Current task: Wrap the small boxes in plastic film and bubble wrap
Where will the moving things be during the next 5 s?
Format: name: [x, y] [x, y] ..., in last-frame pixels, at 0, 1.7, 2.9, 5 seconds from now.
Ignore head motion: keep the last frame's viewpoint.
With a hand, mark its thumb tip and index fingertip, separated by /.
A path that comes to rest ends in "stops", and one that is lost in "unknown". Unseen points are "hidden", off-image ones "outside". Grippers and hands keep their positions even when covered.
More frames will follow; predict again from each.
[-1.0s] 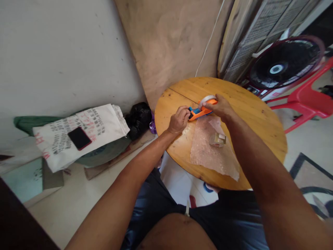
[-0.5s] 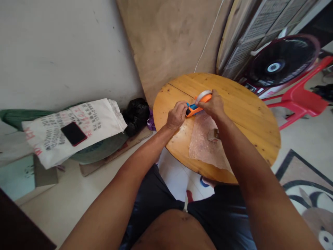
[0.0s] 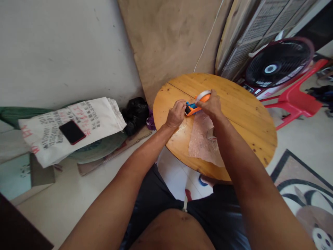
orange and blue tape dispenser: [198, 103] [198, 103] [190, 156] [180, 190]
left hand: [186, 106]/[186, 107] [182, 105]/[181, 106] [157, 172]/[159, 169] outside

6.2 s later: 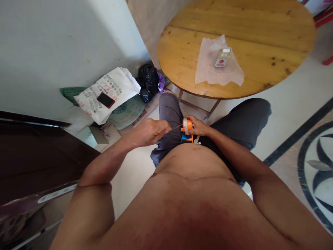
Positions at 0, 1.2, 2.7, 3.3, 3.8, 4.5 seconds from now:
orange and blue tape dispenser: [187, 129] [187, 127] [182, 134] [181, 134] [181, 132] [183, 134]
left hand: [166, 131]/[169, 131] [167, 144]/[168, 147] [159, 136]/[158, 135] [149, 119]/[148, 117] [150, 116]/[148, 115] [152, 117]/[149, 114]
right hand: [186, 134]/[184, 117] [188, 126]/[188, 114] [182, 143]/[178, 128] [180, 146]/[175, 128] [181, 141]/[177, 130] [183, 132]/[181, 129]

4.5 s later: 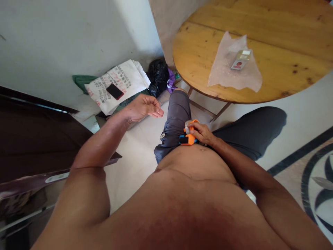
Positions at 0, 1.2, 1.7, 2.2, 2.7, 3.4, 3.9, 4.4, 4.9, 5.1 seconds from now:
orange and blue tape dispenser: [189, 134] [192, 126] [192, 120] [190, 126] [187, 125] [186, 117] [186, 119] [184, 118] [187, 119] [190, 120]
strip of clear tape: hidden [174, 104] [177, 100] [178, 109] [179, 110] [180, 103] [175, 103] [170, 113] stops
left hand: [162, 113]/[160, 110] [157, 87]/[154, 85] [160, 87]/[158, 83] [166, 100]/[163, 98] [173, 104]/[170, 102] [174, 102]/[174, 99] [165, 101]/[164, 98] [156, 105]/[155, 104] [148, 103]/[146, 101] [147, 101]/[145, 100]
right hand: [190, 132]/[187, 128] [196, 138]/[189, 130] [193, 134]/[189, 118] [192, 131]/[190, 118] [189, 125]/[187, 119] [187, 129]/[187, 115] [184, 135]/[183, 118] [182, 133]/[180, 124] [189, 122]/[193, 103] [194, 115]/[193, 103]

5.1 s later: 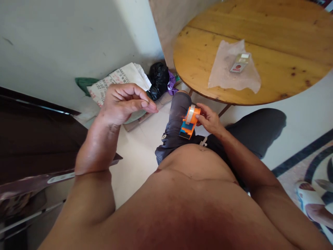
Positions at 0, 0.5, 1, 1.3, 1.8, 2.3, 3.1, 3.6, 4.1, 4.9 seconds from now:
orange and blue tape dispenser: [190, 122] [190, 122] [191, 126] [196, 130] [196, 126] [187, 121] [191, 119] [182, 129] [183, 134] [190, 139]
strip of clear tape: [172, 116] [173, 117] [172, 119] [180, 119] [195, 107] [191, 101] [180, 83] [182, 95] [183, 107] [186, 121]
left hand: [150, 103]/[148, 102] [151, 105]/[149, 105] [152, 109]/[150, 109] [168, 114]/[165, 113] [188, 104]/[184, 105] [185, 97]/[183, 98] [175, 58]/[176, 59] [183, 72]/[179, 72] [173, 84]/[170, 85] [185, 107]/[182, 108]
right hand: [195, 116]/[194, 105] [187, 123]/[189, 103] [187, 125]/[189, 108] [193, 126]/[197, 116] [194, 121]/[198, 106] [184, 107]/[187, 98] [192, 105]/[190, 102] [186, 113]/[186, 116] [189, 123]/[187, 120] [195, 133]/[198, 132]

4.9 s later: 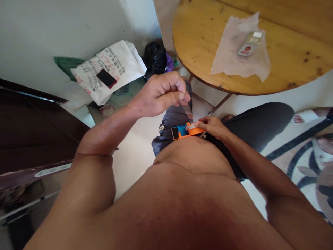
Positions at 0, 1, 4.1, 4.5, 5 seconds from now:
orange and blue tape dispenser: [188, 130] [188, 129] hidden [204, 104] outside
strip of clear tape: [188, 111] [179, 113] hidden hidden hidden
left hand: [188, 94]/[183, 95] [174, 103]/[175, 103] [189, 130]/[187, 132] [148, 67]/[146, 67] [141, 53]/[140, 55]

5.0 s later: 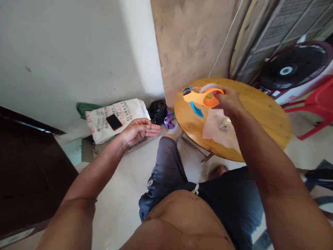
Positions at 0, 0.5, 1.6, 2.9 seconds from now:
orange and blue tape dispenser: [204, 98] [197, 90] stops
strip of clear tape: hidden [162, 113] [250, 152] [286, 162]
left hand: [151, 128]/[150, 127] [159, 110]/[158, 110] [249, 140]/[241, 137] [269, 154]/[270, 155]
right hand: [209, 91]/[210, 94] [201, 91]/[205, 87] [259, 153]/[256, 152] [297, 174]/[289, 173]

